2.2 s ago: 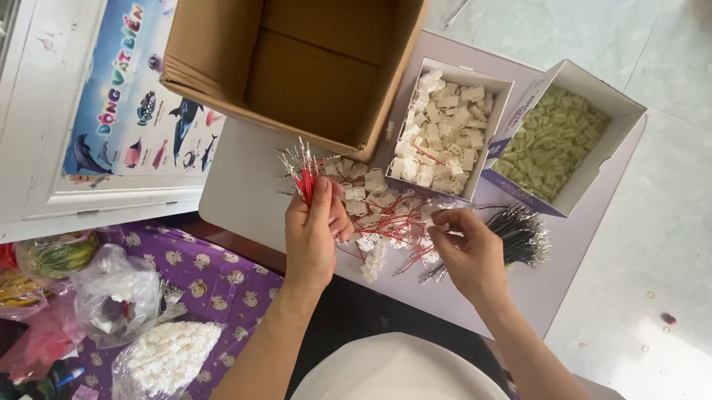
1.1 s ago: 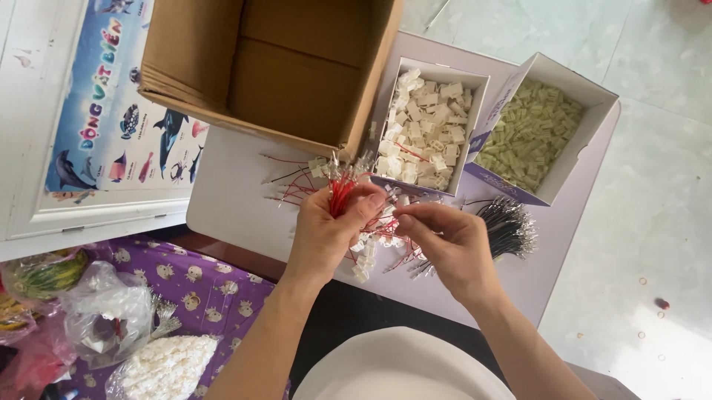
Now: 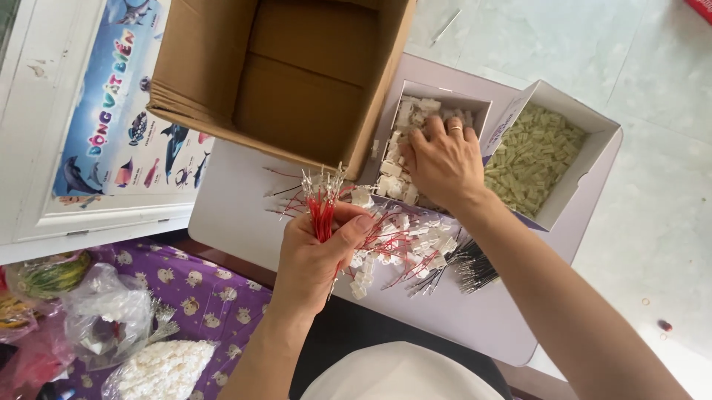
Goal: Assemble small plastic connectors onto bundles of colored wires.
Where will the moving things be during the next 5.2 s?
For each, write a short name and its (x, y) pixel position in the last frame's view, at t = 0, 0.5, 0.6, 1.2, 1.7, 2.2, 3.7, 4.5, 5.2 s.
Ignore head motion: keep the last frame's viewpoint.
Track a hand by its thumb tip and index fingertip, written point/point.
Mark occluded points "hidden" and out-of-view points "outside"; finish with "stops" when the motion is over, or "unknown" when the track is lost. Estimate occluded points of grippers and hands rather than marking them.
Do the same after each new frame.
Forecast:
bundle of red wires: (322, 213) (323, 212) (321, 210) (337, 212) (355, 212) (358, 214) (368, 213) (377, 226) (362, 218)
handful of white plastic connectors: (443, 124) (434, 141) (433, 149) (427, 201) (426, 233) (440, 229) (456, 236) (450, 245) (446, 252)
left hand: (363, 221)/(367, 222) (363, 220)/(367, 227) (361, 221)/(365, 228) (375, 221)/(379, 225) (392, 221)/(396, 225) (396, 231)/(395, 238) (388, 219)/(397, 219) (402, 233)/(402, 241) (393, 227)/(390, 231)
right hand: (406, 144)/(420, 135) (409, 125)/(417, 133) (420, 110)/(416, 121) (435, 167)/(418, 183) (425, 223)/(414, 204) (430, 247)/(423, 215) (437, 231)/(430, 220) (427, 238)/(418, 240) (433, 259)/(426, 237)

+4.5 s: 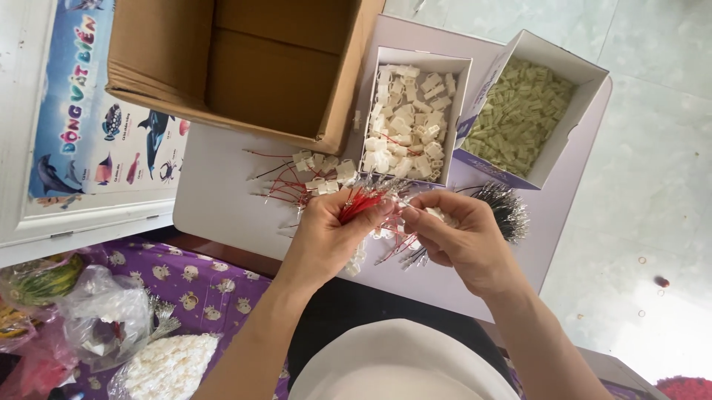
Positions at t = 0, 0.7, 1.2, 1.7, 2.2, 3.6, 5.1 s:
bundle of red wires: (360, 202) (344, 195) (350, 207) (344, 206) (344, 206) (351, 201) (359, 202)
left hand: (386, 208)/(388, 216) (376, 202)/(375, 207) (385, 205)/(373, 220) (386, 204)/(394, 208) (380, 196)/(378, 203) (378, 191)/(358, 217) (376, 197)/(368, 205)
right hand: (414, 211)/(405, 214) (420, 231)/(412, 210) (430, 231)/(433, 211) (435, 224)/(421, 189) (432, 233)/(433, 212) (429, 221)/(430, 202) (417, 214)/(414, 193)

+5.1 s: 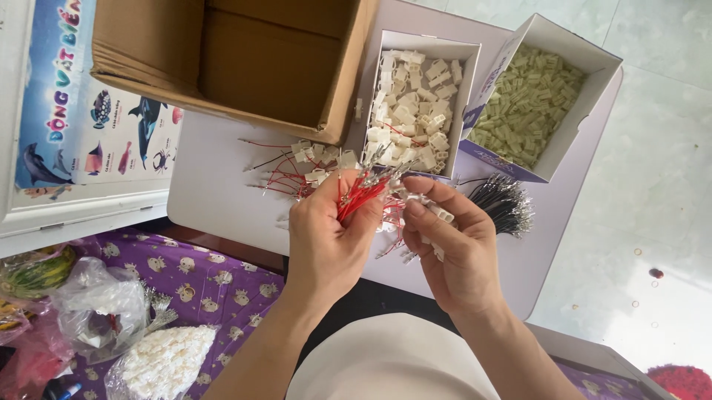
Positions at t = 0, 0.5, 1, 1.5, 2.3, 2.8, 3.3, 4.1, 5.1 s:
bundle of red wires: (360, 196) (376, 205) (354, 181) (344, 185) (352, 200) (360, 211) (366, 218) (362, 209) (366, 210)
handful of white plastic connectors: (438, 222) (437, 225) (432, 217) (438, 222) (437, 229) (430, 230) (457, 251) (446, 251) (444, 251)
left hand: (378, 190)/(370, 199) (395, 199)/(390, 196) (366, 181)/(374, 196) (361, 187)/(359, 202) (378, 219)/(377, 217) (383, 227)/(369, 226) (390, 233)/(368, 235) (385, 214)/(373, 221) (386, 220)/(369, 226)
right hand: (419, 209)/(416, 186) (421, 207)/(420, 188) (414, 203)/(410, 190) (432, 201)/(425, 188) (427, 224)/(408, 191) (422, 237)/(405, 212) (453, 214)/(424, 228) (443, 204)/(416, 222) (436, 203)/(407, 220)

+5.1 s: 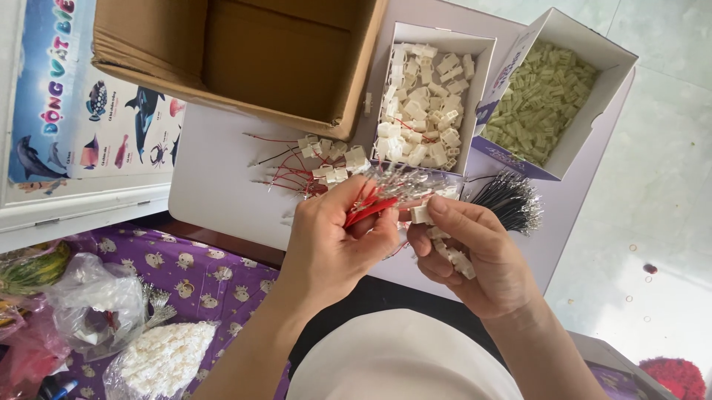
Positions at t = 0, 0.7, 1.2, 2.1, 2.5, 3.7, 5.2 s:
bundle of red wires: (370, 206) (371, 191) (389, 198) (370, 185) (376, 193) (374, 186) (389, 195)
handful of white plastic connectors: (449, 248) (443, 242) (452, 243) (468, 246) (471, 245) (476, 202) (464, 242)
left hand: (391, 216)/(374, 222) (388, 196)/(387, 195) (405, 207)/(410, 206) (397, 201)/(393, 205) (401, 210)/(395, 212) (401, 207)/(398, 200) (411, 213)/(398, 221)
right hand: (441, 199)/(411, 216) (431, 198)/(411, 213) (428, 191)/(419, 197) (451, 209)/(440, 196) (463, 199)/(433, 197) (464, 198)/(442, 182) (459, 207)/(432, 205)

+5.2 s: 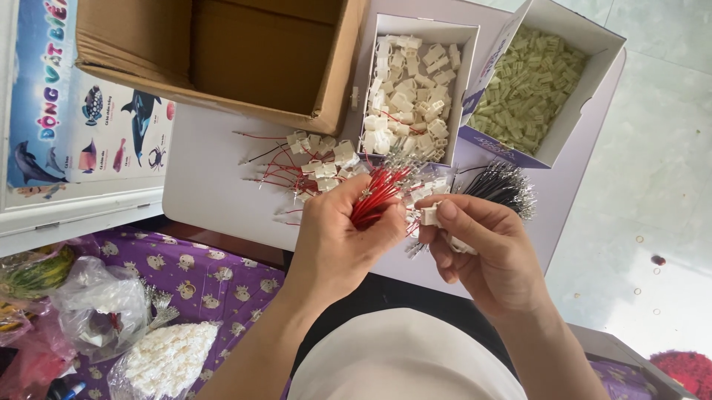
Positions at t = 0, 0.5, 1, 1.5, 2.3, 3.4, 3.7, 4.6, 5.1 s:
bundle of red wires: (378, 193) (381, 187) (381, 192) (365, 181) (391, 206) (392, 206) (377, 216) (257, 167) (315, 180)
handful of white plastic connectors: (456, 239) (423, 215) (438, 214) (453, 214) (455, 209) (431, 224) (406, 254) hidden hidden
left hand: (401, 211)/(388, 219) (393, 197)/(395, 201) (400, 215)/(402, 213) (386, 200)/(385, 207) (411, 225)/(401, 236) (415, 226)/(407, 233) (391, 230)/(390, 242) (273, 171)/(291, 189) (340, 181)/(347, 189)
right hand: (450, 203)/(424, 203) (436, 207)/(419, 198) (440, 203)/(433, 207) (458, 224)/(447, 184) (461, 221)/(468, 206) (441, 228)/(428, 207) (424, 230)/(393, 227) (358, 192)/(361, 167) (417, 133)/(414, 129)

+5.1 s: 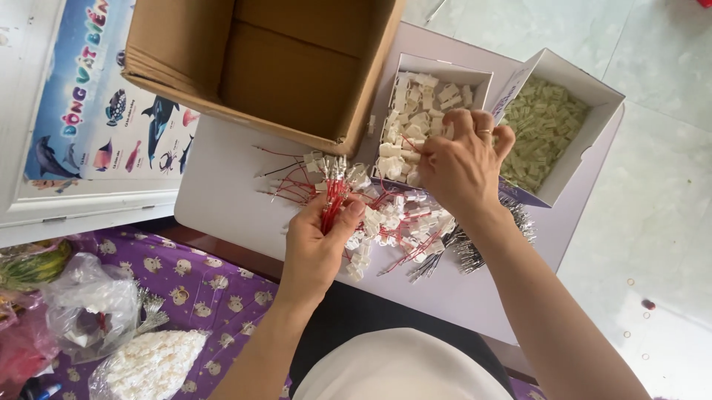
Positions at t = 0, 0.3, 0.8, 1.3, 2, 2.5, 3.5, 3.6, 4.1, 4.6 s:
bundle of red wires: (334, 200) (362, 183) (362, 184) (370, 190) (394, 211) (395, 210) (390, 216) (373, 202) (341, 175) (350, 194)
single red wire: (413, 144) (397, 187) hidden hidden hidden hidden hidden hidden hidden hidden
white plastic connector: hidden hidden hidden (439, 177) (444, 208) (439, 218) (448, 218) (457, 220) (402, 259) (411, 249)
left hand: (358, 204)/(362, 211) (388, 184)/(393, 177) (390, 193)/(394, 191) (398, 200)/(399, 209) (405, 226)/(391, 229) (408, 224)/(396, 222) (400, 228)/(390, 228) (393, 216)/(392, 214) (373, 184)/(386, 182) (381, 215)/(380, 221)
right hand: (429, 162)/(426, 158) (411, 198)/(412, 194) (453, 144)/(454, 127) (461, 165)/(446, 158) (450, 218)/(450, 184) (435, 233)/(432, 205) (451, 231)/(456, 206) (448, 225)/(443, 213) (385, 261)/(376, 263) (418, 255)/(398, 232)

